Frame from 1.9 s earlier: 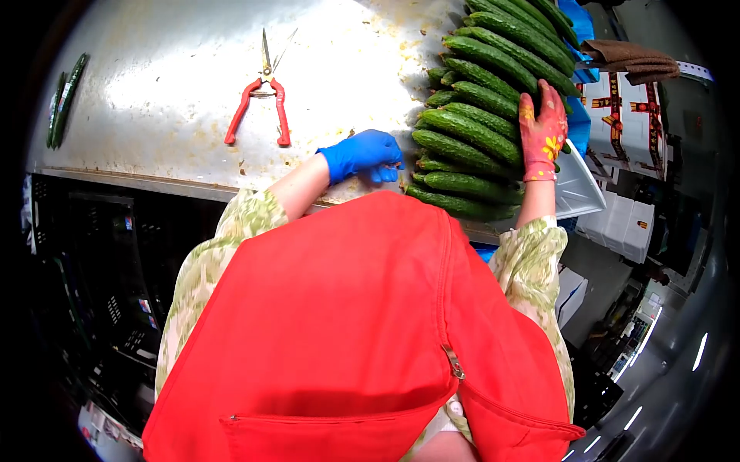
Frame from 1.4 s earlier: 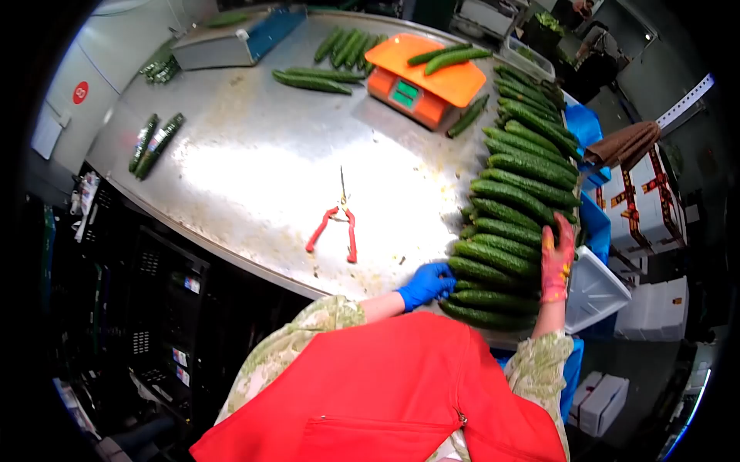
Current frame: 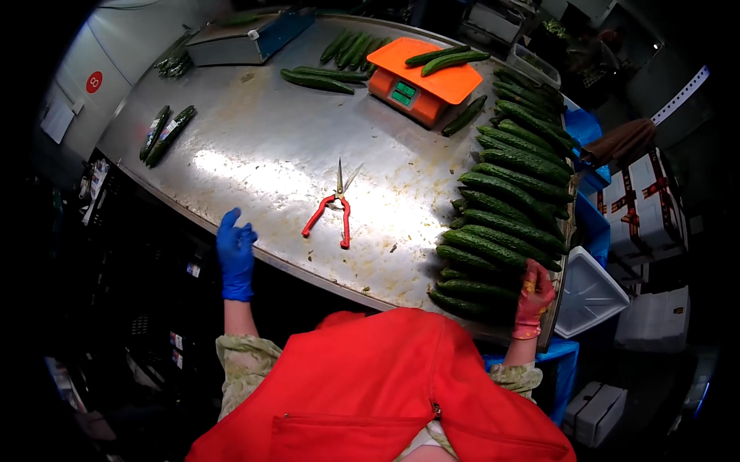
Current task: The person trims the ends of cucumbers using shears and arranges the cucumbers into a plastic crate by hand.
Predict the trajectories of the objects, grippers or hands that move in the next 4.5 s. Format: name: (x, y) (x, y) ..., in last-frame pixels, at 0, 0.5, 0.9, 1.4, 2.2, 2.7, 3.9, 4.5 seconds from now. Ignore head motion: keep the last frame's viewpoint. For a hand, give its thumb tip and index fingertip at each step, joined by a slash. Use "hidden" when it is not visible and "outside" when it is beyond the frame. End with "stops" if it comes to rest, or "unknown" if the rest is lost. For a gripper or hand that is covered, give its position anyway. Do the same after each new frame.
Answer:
heap of green cucumbers: (486, 268) (486, 268) (486, 268) (486, 268) (486, 268) (486, 268) (490, 263) (495, 251)
left hand: (246, 229)/(245, 219) (385, 217)/(388, 191) (360, 219)/(370, 206) (436, 193)/(441, 195) (359, 209)/(363, 183) (335, 203)/(345, 187) (447, 319)/(477, 287) (457, 297)/(482, 270)
right hand: (532, 268)/(531, 264) (537, 314)/(537, 313) (458, 318)/(461, 318) (413, 336)/(418, 333) (408, 367)/(414, 363) (429, 382)/(433, 376) (479, 322)/(506, 288) (483, 309)/(509, 276)

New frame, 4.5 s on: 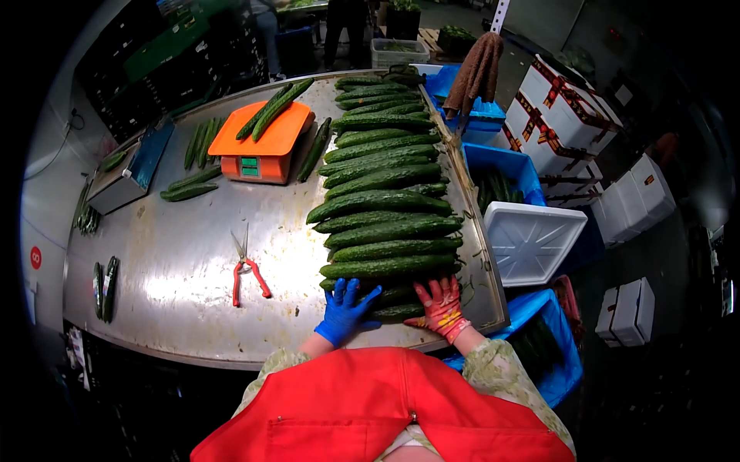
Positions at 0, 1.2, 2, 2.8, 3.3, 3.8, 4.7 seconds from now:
heap of green cucumbers: (391, 263) (390, 235) (387, 247) stops
left hand: (377, 323)/(379, 292) (373, 288)/(376, 251) (358, 304)/(356, 271) (396, 353)/(404, 334) (401, 370)/(411, 353) (433, 362)/(445, 340) (432, 357)/(447, 338)
right hand: (406, 323)/(413, 281) (405, 286)/(413, 249) (476, 371)/(493, 360) (540, 375)/(551, 364) (527, 348)/(529, 345) (571, 444)/(576, 443) (553, 368)/(556, 374)

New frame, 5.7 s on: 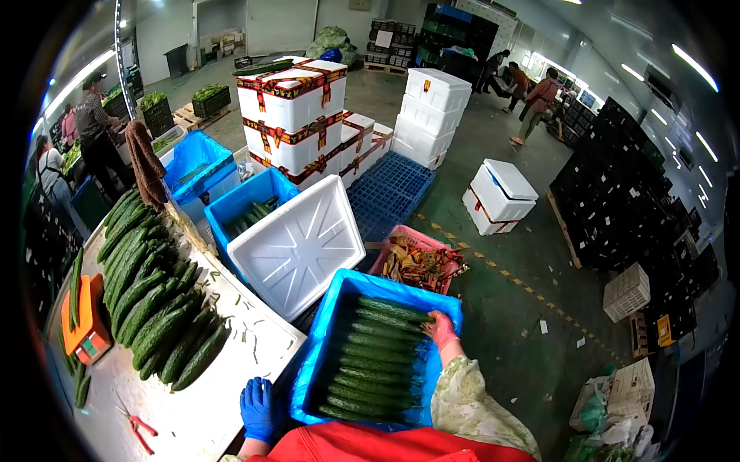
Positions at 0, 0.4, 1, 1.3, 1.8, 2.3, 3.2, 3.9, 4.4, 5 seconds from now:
pair of green cucumbers: (391, 314) (391, 314) (391, 314) (384, 312) (378, 318) (289, 387) (227, 386) (234, 369) (235, 382) (232, 378)
long green cucumber: hidden hidden hidden hidden hidden hidden hidden (381, 327) (375, 326) (227, 377)
left hand: (278, 402)/(266, 382) (276, 402)/(265, 382) (273, 401)/(264, 383) (274, 401)/(266, 382) (275, 403)/(266, 381) (231, 430)/(193, 395) (224, 409)/(204, 379) (232, 398)/(210, 364) (236, 404)/(210, 371) (226, 401)/(203, 364)
right hand: (430, 312)/(427, 312) (430, 330)/(431, 313) (418, 335)/(418, 306) (418, 331)/(412, 303) (412, 335)/(417, 315) (356, 422)/(350, 371) (379, 330)/(381, 310) (392, 355)/(404, 321) (396, 371)/(399, 347) (237, 362)/(211, 338)

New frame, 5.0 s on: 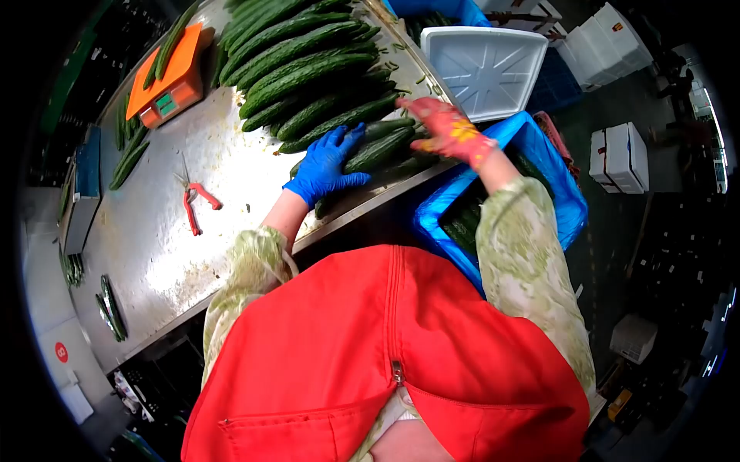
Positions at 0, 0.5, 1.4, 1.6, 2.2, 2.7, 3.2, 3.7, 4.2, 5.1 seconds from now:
pair of green cucumbers: hidden (532, 179) (529, 175) (529, 174) (533, 161) (360, 125) (369, 121) (357, 133) stops
pair of green cucumbers: hidden hidden hidden hidden hidden hidden (526, 188) (518, 184) (543, 176) (362, 107)
left hand: (368, 178)/(362, 126) (380, 172)/(385, 126) (364, 200)/(361, 168) (374, 197)/(372, 165) (304, 150)/(282, 116) (345, 165)/(343, 119) (355, 151)/(364, 118) (362, 176)/(357, 143) (330, 164)/(322, 131) (341, 147)/(336, 100)
right hand: (417, 139)/(402, 99) (545, 220)/(554, 215) (547, 182)/(542, 186) (538, 188)/(538, 181) (582, 198)/(574, 154) (404, 117)/(393, 74) (555, 206)/(559, 205) (528, 216)/(535, 185) (568, 214)/(571, 173) (543, 124)/(551, 102)

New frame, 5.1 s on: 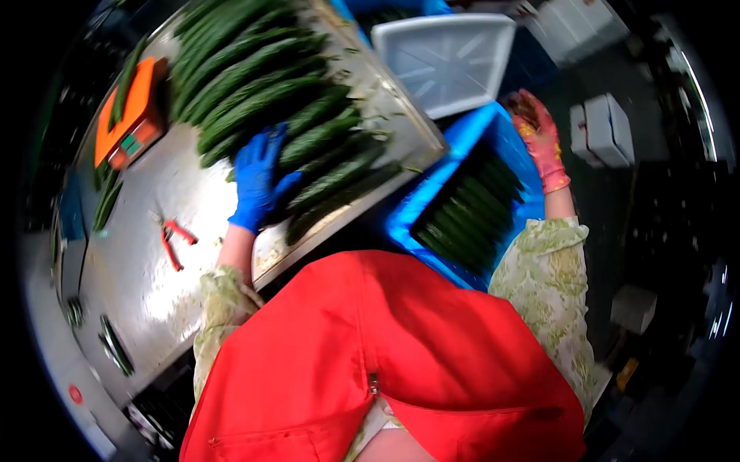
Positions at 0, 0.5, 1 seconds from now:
pair of green cucumbers: (312, 129) (332, 125) (332, 136)
left hand: (297, 173)/(284, 126) (303, 168)/(294, 128) (306, 203)/(287, 169)
right hand: (512, 117)/(520, 92) (492, 232)/(504, 199) (496, 243)/(505, 205)

